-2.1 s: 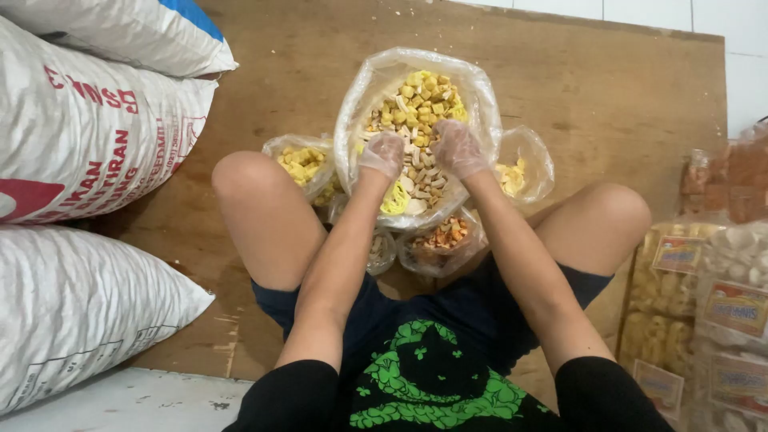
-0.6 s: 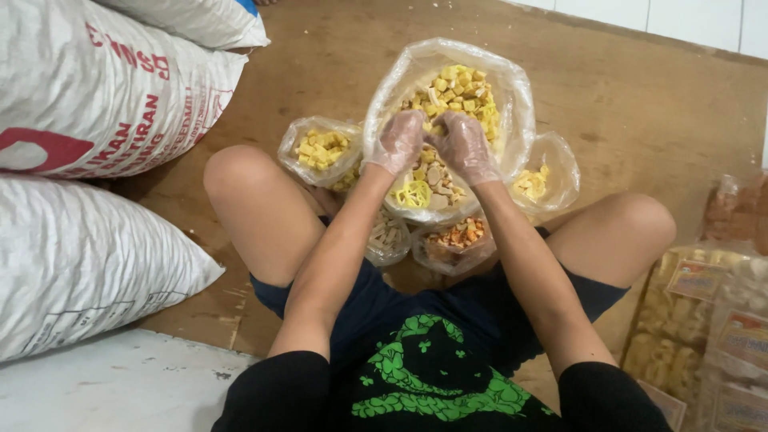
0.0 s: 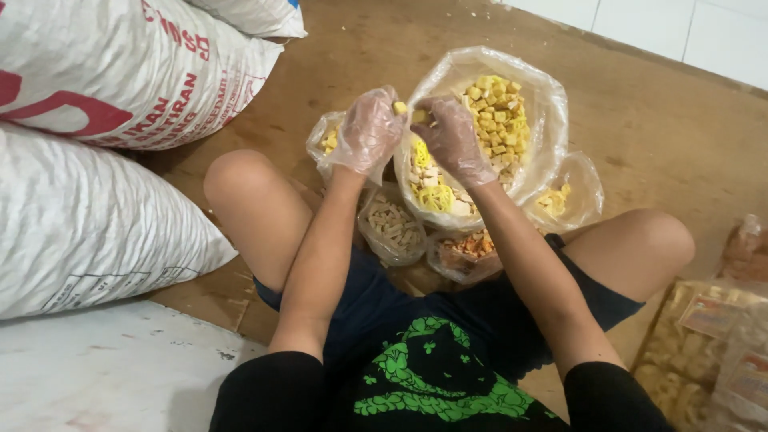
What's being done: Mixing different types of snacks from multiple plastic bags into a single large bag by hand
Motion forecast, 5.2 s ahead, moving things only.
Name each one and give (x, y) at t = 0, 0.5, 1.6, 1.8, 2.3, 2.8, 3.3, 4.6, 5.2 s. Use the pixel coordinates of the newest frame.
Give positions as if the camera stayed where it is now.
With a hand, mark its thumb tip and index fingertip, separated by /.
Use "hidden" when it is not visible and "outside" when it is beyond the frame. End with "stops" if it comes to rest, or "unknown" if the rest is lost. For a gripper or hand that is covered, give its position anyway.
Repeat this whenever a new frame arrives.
yellow snack cube: (400, 108) (346, 112) hidden hidden hidden hidden hidden hidden hidden
yellow snack cube: (419, 116) (362, 117) hidden hidden hidden hidden hidden hidden hidden
left hand: (393, 122)/(387, 120) (347, 117)/(337, 112) (369, 105)/(363, 100) (407, 100)/(401, 98) (469, 135)/(464, 138) (461, 167)/(459, 168) (455, 164)/(454, 165) (470, 153)/(473, 151) (477, 151)/(468, 154)
right hand: (408, 128)/(415, 108) (361, 123)/(356, 105) (390, 99)/(386, 85) (434, 91)/(429, 81) (503, 120)/(501, 106) (481, 156)/(485, 143) (485, 150)/(494, 138) (482, 135)/(495, 129) (483, 138)/(497, 127)

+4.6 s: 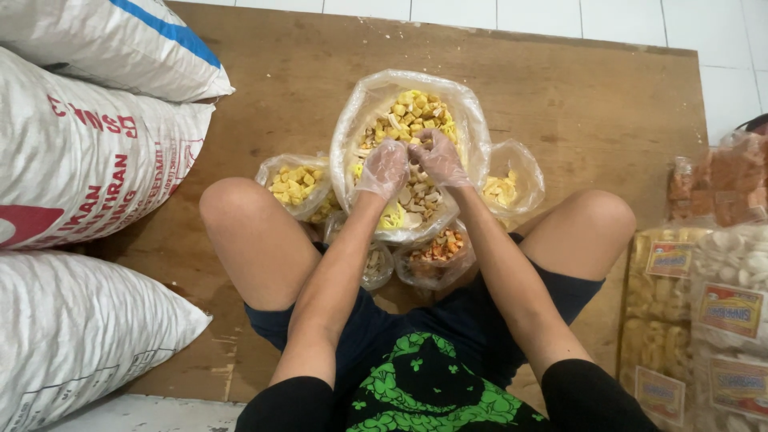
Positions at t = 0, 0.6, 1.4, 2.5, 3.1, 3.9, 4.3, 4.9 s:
yellow snack cube: hidden hidden hidden (400, 135) (401, 132) (356, 144) (295, 157) (250, 157)
yellow snack cube: hidden hidden (417, 142) (409, 136) (412, 134) (366, 142) (307, 155) (272, 158)
left hand: (402, 164)/(406, 161) (408, 160)/(401, 165) (395, 150)/(397, 149) (398, 138)/(406, 132) (409, 139)/(400, 134) (358, 150)/(358, 140) (296, 162)/(296, 154) (252, 162)/(251, 158)
right hand: (405, 145)/(417, 137) (407, 148)/(417, 135) (409, 144)/(410, 135) (406, 133)/(397, 130) (404, 135)/(408, 126) (364, 143)/(356, 128) (300, 165)/(293, 147) (271, 168)/(265, 153)

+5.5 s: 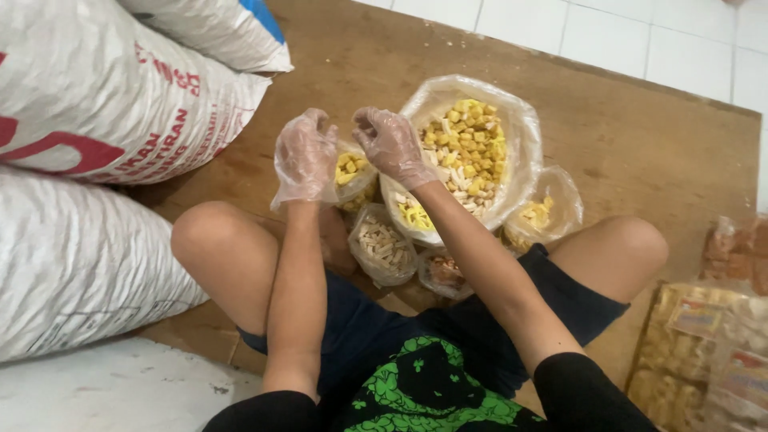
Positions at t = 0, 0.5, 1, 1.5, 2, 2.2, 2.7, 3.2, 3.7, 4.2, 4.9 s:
left hand: (332, 127)/(327, 121) (414, 125)/(409, 122) (461, 172)/(466, 164) (455, 186)/(453, 187) (451, 181)/(450, 184) (451, 180)/(451, 185) (462, 188)/(459, 189) (460, 178)/(459, 173) (467, 162)/(465, 164) (467, 161)/(467, 160) (461, 133)/(456, 130)
right hand: (354, 134)/(353, 119) (415, 130)/(419, 119) (462, 171)/(460, 160) (461, 169)/(461, 162) (462, 166)/(461, 164) (462, 161)/(460, 162) (468, 156)/(462, 166) (466, 166)/(463, 158) (465, 171)/(467, 164) (464, 165)/(465, 158) (472, 180)/(474, 171)

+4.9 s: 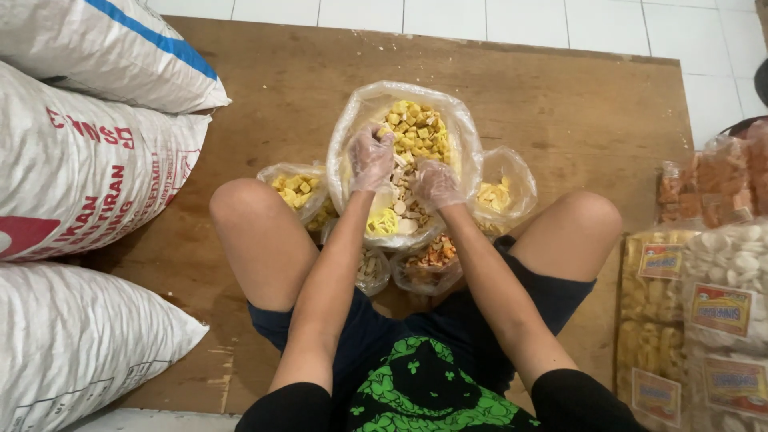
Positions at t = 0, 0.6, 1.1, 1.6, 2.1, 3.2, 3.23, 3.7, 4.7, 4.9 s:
yellow snack cube: hidden (388, 132) (392, 144) (388, 149) (352, 154) hidden hidden hidden hidden hidden
yellow snack cube: hidden hidden (404, 145) (398, 145) (358, 152) (271, 166) (271, 167) hidden hidden hidden
left hand: (390, 137)/(385, 135) (396, 134)/(386, 124) (400, 148)/(396, 138) (391, 157)/(391, 145) (346, 165)/(349, 164) (254, 177)/(263, 177) (254, 176)/(262, 176) (256, 169)/(264, 166) (388, 137)/(391, 145) (401, 157)/(405, 159)
right hand: (414, 179)/(414, 170) (416, 179)/(413, 175) (406, 147)/(409, 127) (395, 152)/(396, 132) (349, 160)/(349, 142) (264, 174)/(264, 163) (266, 173)/(264, 162) (277, 166)/(269, 153) (398, 140)/(396, 131) (404, 146)/(401, 142)

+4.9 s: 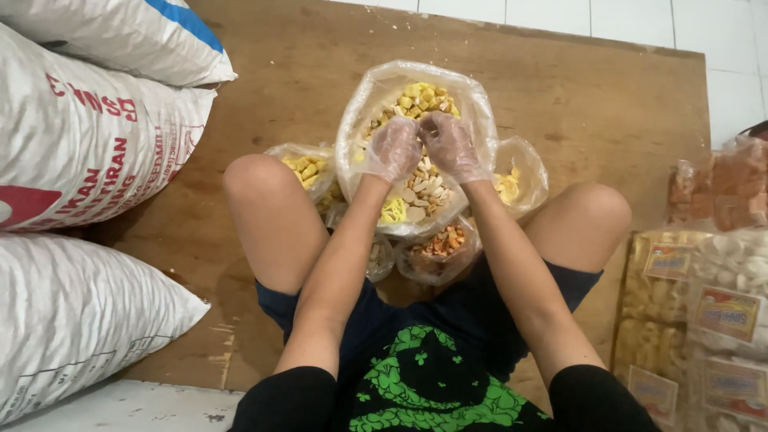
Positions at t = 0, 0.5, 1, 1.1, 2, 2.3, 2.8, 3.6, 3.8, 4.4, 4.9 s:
left hand: (413, 144)/(417, 146) (418, 158)/(423, 156) (416, 163)/(412, 159) (410, 159)/(407, 157) (397, 155)/(396, 161) (404, 157)/(399, 165) (396, 171)/(388, 170) (433, 152)/(402, 163) (423, 148)/(397, 160) (410, 132)/(409, 149) (403, 121)/(404, 112)
right hand: (417, 133)/(415, 129) (427, 151)/(425, 151) (432, 163)/(431, 167) (437, 162)/(438, 165) (432, 161)/(430, 159) (432, 163)/(436, 163) (444, 169)/(445, 172) (408, 157)/(426, 178) (405, 151)/(428, 165) (442, 118)/(441, 140) (462, 122)/(424, 128)

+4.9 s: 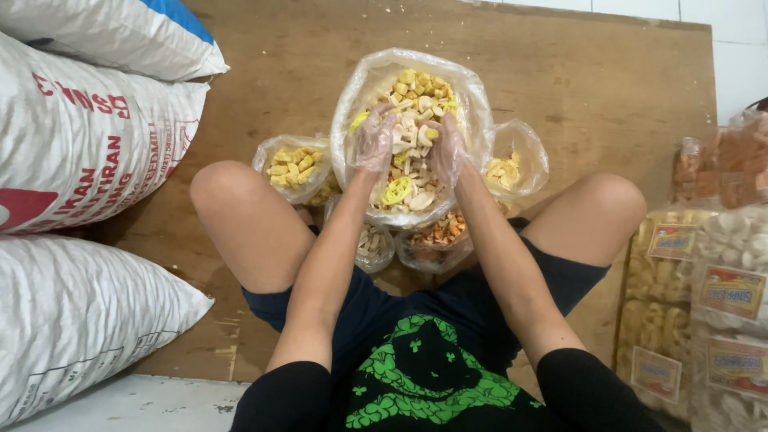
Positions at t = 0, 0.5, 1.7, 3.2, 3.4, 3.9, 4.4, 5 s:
small orange snack piece: hidden hidden hidden (434, 141) (456, 154) hidden hidden hidden
left hand: (393, 115)/(395, 105) (386, 142)/(385, 123) (391, 156)/(391, 163) (439, 146)/(441, 146) (457, 158)/(459, 164) (464, 200)/(467, 198) (459, 186)/(468, 184) (382, 140)/(385, 151)
right hand: (455, 113)/(416, 121) (422, 119)/(428, 121) (422, 139)/(418, 131) (436, 143)/(434, 138) (455, 167)/(456, 168) (470, 204)/(471, 200) (475, 199)/(479, 194) (433, 171)/(432, 179)

